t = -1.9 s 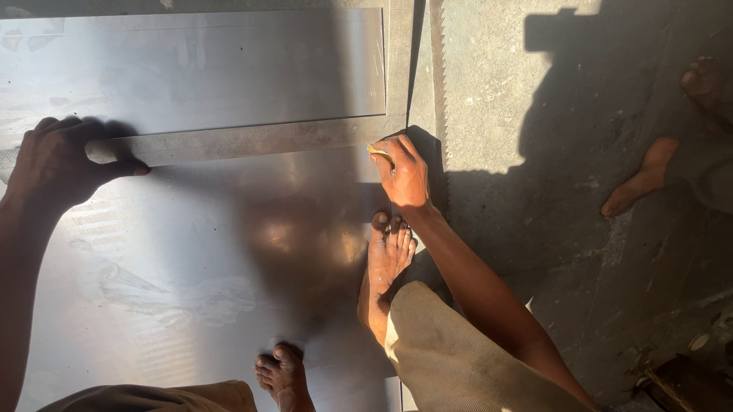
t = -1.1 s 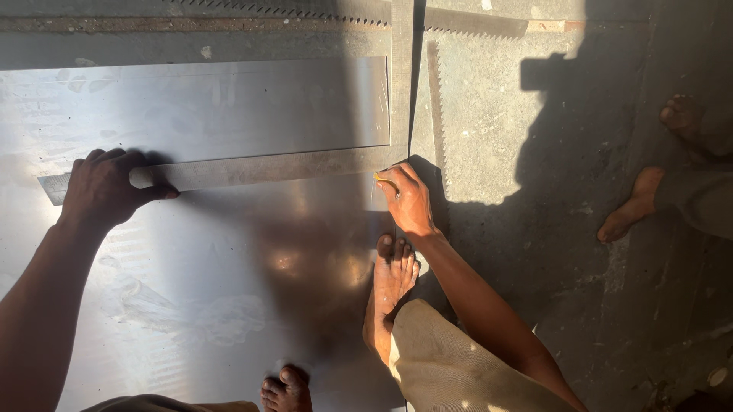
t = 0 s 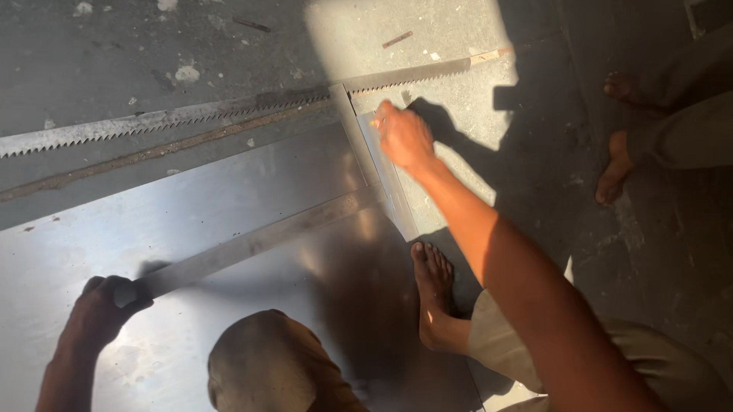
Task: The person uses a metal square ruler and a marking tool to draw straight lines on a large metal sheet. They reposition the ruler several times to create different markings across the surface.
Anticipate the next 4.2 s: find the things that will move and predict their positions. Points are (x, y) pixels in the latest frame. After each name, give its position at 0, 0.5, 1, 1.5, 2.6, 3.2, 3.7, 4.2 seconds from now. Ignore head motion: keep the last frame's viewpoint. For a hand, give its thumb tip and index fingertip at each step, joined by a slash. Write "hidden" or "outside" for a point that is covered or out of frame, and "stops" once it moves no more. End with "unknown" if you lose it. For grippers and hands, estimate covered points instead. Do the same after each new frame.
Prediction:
L-shaped metal square ruler: (269, 236) (272, 234) (271, 233) (276, 227) stops
small yellow marking tool: (376, 122) hidden hidden hidden (218, 265) (220, 263) (232, 268) (218, 264)
left hand: (153, 299)/(140, 283) (163, 287)/(160, 264) (166, 286)/(164, 264) (174, 282)/(157, 259) stops
right hand: (377, 121)/(384, 118) (359, 209)/(372, 185) (360, 209)/(371, 186) (365, 203)/(378, 176) (218, 269)/(215, 261) (223, 267)/(222, 264) (230, 280)/(228, 274) (220, 268)/(222, 266)

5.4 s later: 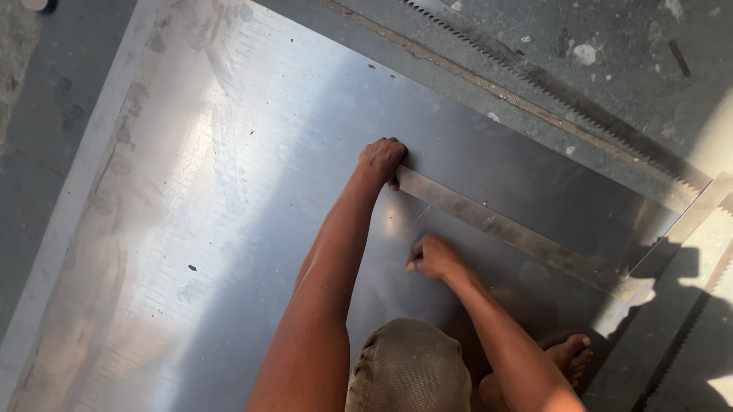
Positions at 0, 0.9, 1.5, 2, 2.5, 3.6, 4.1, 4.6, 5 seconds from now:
L-shaped metal square ruler: (504, 229) (432, 199) stops
small yellow marking tool: (411, 263) (507, 262) (473, 288) (477, 267) (426, 216) (427, 214) (397, 269) (417, 210) (406, 236)
left hand: (393, 192)/(399, 166) (350, 175)/(342, 147) (351, 170)/(350, 149) (350, 172)/(350, 152) stops
right hand: (409, 268)/(411, 264) (508, 263)/(522, 249) (469, 290)/(471, 281) (469, 266)/(472, 256) (419, 219)/(425, 210) (421, 215)/(426, 208) (393, 265)/(395, 260) (411, 212)/(415, 204) (401, 246)/(403, 243)

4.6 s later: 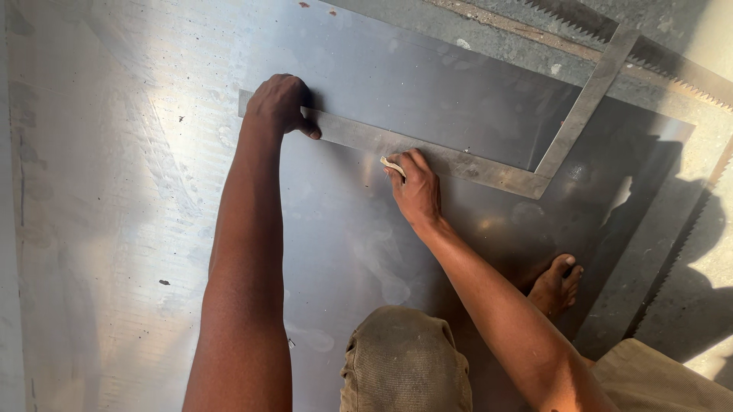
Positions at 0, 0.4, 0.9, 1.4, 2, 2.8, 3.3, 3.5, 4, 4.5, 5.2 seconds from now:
L-shaped metal square ruler: (409, 147) (409, 149) (406, 147) (410, 150) (415, 149) stops
small yellow marking tool: (393, 166) (387, 194) (392, 168) (375, 224) (377, 161) (370, 231) (386, 163) (383, 160) (384, 167) (380, 160) (378, 159)
right hand: (386, 169)/(390, 159) (383, 206)/(385, 202) (386, 170)/(390, 162) (370, 223)/(373, 221) (372, 162)/(376, 156) (366, 229)/(366, 223) (379, 166)/(381, 158) (379, 163)/(382, 158) (379, 172)/(383, 165) (376, 171)/(379, 171) (372, 162)/(374, 153)

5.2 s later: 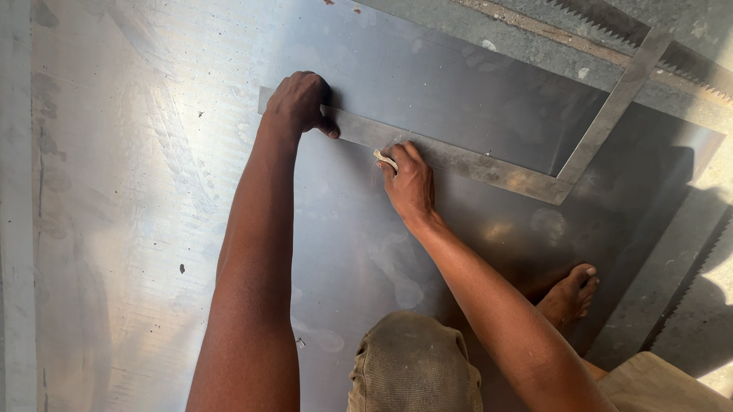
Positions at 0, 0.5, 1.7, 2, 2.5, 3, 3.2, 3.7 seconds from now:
small yellow marking tool: (386, 160) (373, 230) (390, 157) (392, 158) (384, 229) (389, 155) (386, 152) (433, 143)
right hand: (380, 162)/(383, 154) (377, 235)/(377, 229) (385, 159)/(387, 151) (386, 161)/(389, 153) (383, 237)/(381, 230) (385, 154)/(388, 150) (381, 156)/(386, 157) (427, 137)/(428, 136)

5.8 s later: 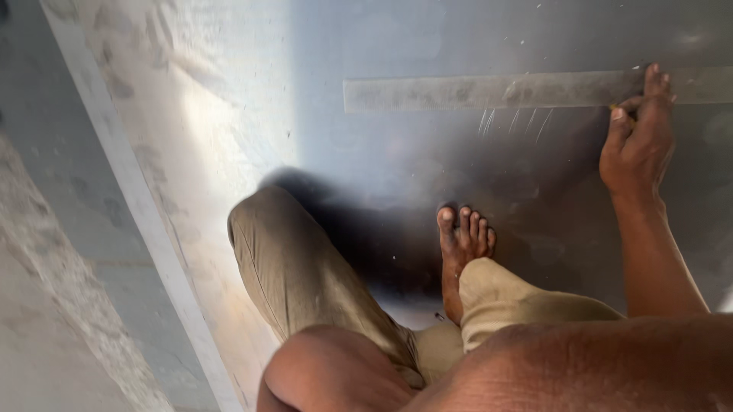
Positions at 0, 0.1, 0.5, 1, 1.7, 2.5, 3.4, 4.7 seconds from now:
L-shaped metal square ruler: (578, 89) (581, 92) (564, 87) (557, 85) (553, 87) (546, 88) stops
small yellow marking tool: (615, 109) (612, 113) (608, 110) (603, 107) (514, 140) (480, 111) (479, 114) (471, 113)
right hand: (616, 105)/(644, 77) (621, 113)/(634, 107) (606, 105)/(635, 77) (604, 101)/(645, 62) (508, 145)/(511, 130) (483, 118)/(485, 116) (483, 119)/(481, 118) (475, 119)/(474, 113)

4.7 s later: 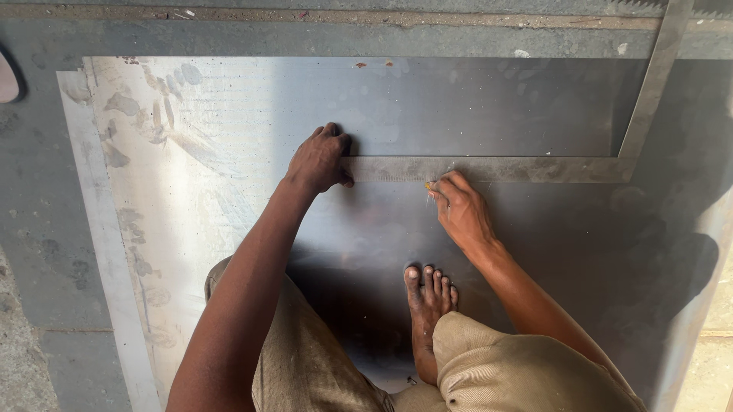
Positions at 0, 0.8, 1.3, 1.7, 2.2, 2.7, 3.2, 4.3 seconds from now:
small yellow marking tool: (431, 187) (437, 191) (439, 214) (441, 210) (479, 185) (437, 193) (435, 205) (440, 208)
right hand: (434, 191)/(433, 187) (432, 194)/(434, 187) (433, 202)/(432, 201) (434, 213)/(436, 202) (470, 183)/(475, 171) (431, 196)/(433, 187) (432, 221)/(433, 217) (434, 216)/(433, 210)

